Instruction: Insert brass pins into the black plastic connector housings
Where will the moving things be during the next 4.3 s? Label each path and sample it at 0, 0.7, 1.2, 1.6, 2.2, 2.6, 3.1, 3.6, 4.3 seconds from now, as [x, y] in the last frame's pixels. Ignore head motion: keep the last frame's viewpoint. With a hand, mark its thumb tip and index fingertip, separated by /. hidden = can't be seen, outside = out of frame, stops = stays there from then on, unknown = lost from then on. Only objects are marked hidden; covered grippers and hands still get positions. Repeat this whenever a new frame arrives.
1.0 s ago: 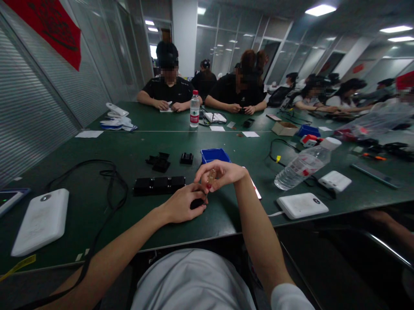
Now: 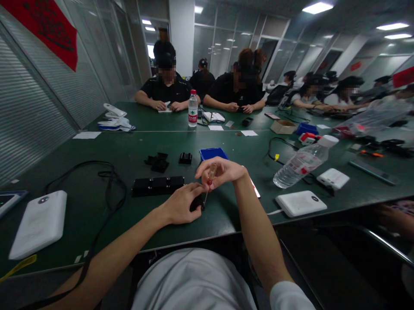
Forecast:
amber-handled screwdriver: [210, 183] [209, 180] [212, 177] [214, 175] [215, 175] [216, 174] [217, 172] [218, 168] [213, 163]
left hand: [199, 206]/[210, 192] [191, 211]/[213, 193] [194, 211]/[213, 194] [202, 209]/[211, 193] [193, 211]/[212, 193] [203, 215]/[212, 194] [205, 222]/[211, 200] [204, 218]/[208, 201] [198, 188]/[195, 180]
right hand: [213, 190]/[196, 178] [215, 193]/[197, 177] [217, 190]/[205, 174] [217, 191]/[212, 176] [220, 191]/[211, 173] [221, 191]/[212, 172] [219, 193]/[213, 171] [214, 189]/[212, 170] [198, 183]/[208, 168]

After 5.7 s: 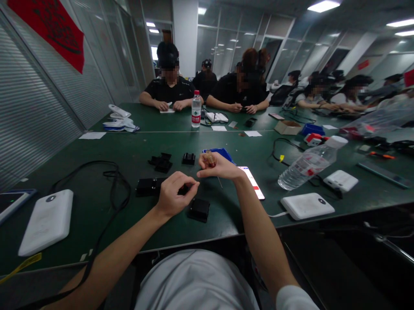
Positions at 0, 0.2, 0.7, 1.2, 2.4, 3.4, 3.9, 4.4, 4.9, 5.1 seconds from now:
amber-handled screwdriver: [212, 164] [204, 166] [200, 170] [197, 172] [198, 182] stops
left hand: [197, 182]/[195, 186] [197, 184]/[195, 189] [207, 206]/[209, 192] [200, 215]/[214, 203] [205, 214]/[213, 201] [206, 214]/[213, 201] [207, 213]/[213, 200] [198, 192]/[205, 178] [199, 190]/[205, 182] [199, 190]/[205, 182]
right hand: [196, 177]/[206, 168] [193, 172]/[194, 163] [195, 172]/[190, 161] [198, 175]/[191, 164] [210, 162]/[211, 157] [213, 168]/[209, 163] stops

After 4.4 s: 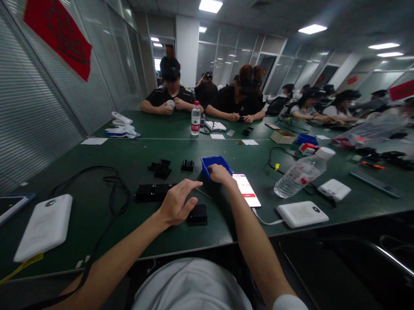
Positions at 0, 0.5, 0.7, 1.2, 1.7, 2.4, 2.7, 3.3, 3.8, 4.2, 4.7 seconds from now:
left hand: [196, 198]/[203, 185] [197, 197]/[203, 188] [197, 196]/[203, 188] [197, 197]/[203, 189] [197, 196]/[203, 189] [194, 187]/[195, 183] [196, 189]/[198, 187] [195, 189]/[197, 187] [193, 186]/[198, 186] [192, 185]/[196, 185] [197, 191]/[200, 189]
right hand: [210, 175]/[206, 173] [210, 175]/[205, 171] [209, 175]/[205, 172] [210, 176]/[206, 172] [212, 175]/[209, 171] [198, 180]/[194, 164] [200, 183]/[199, 160] [197, 187]/[194, 167] [196, 188]/[195, 171] [192, 187]/[196, 180] [199, 190]/[202, 188]

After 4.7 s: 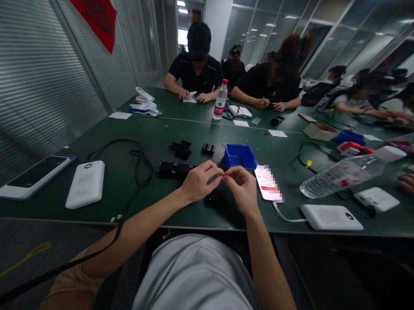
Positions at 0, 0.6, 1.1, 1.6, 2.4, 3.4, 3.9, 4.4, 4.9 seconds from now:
amber-handled screwdriver: [224, 176] [224, 176] [224, 176] [224, 176] [224, 176] hidden hidden [235, 172] [254, 162]
black plastic connector housing: [215, 198] [218, 196] [219, 196] [219, 196] [219, 194] [211, 175] [212, 177] [214, 182] [218, 196]
left hand: [220, 176]/[223, 175] [220, 203]/[233, 182] [220, 203]/[236, 178] [220, 204]/[237, 179] [219, 199]/[234, 183] [215, 178]/[219, 167] [216, 179]/[220, 169] [218, 186]/[224, 177] [220, 203]/[231, 190]
right hand: [223, 176]/[226, 174] [231, 194]/[231, 192] [230, 196]/[230, 195] [230, 197]/[229, 197] [231, 195]/[228, 193] [227, 179]/[224, 174] [222, 183]/[222, 183] [235, 176]/[241, 168] [248, 162]/[246, 136]

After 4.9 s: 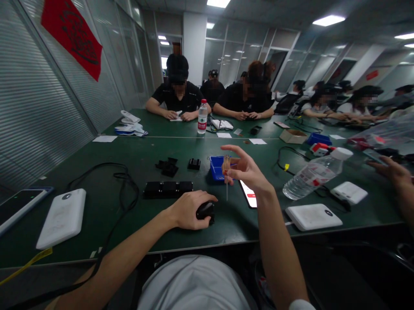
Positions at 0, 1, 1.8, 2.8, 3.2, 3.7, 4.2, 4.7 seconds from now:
amber-handled screwdriver: [227, 175] [220, 187] [218, 184] stops
right hand: [225, 174]/[222, 151] [222, 180]/[212, 179] [225, 175]/[215, 173] [219, 184]/[211, 182] [218, 189]/[216, 179] [220, 180]/[214, 179] [219, 186]/[220, 177] [220, 181]/[214, 181]

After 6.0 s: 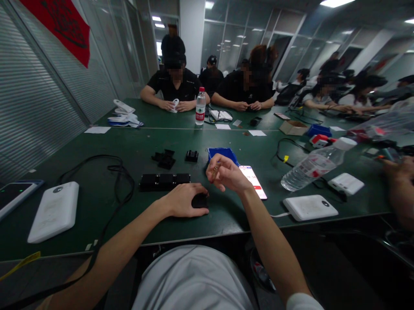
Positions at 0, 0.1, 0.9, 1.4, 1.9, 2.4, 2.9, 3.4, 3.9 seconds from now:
right hand: [219, 169]/[213, 168] [219, 165]/[210, 169] [220, 162]/[207, 167] [212, 173]/[213, 167] [216, 169]/[208, 173] [214, 176]/[211, 171] [215, 179]/[212, 172] [213, 181]/[212, 172] [207, 180]/[210, 170]

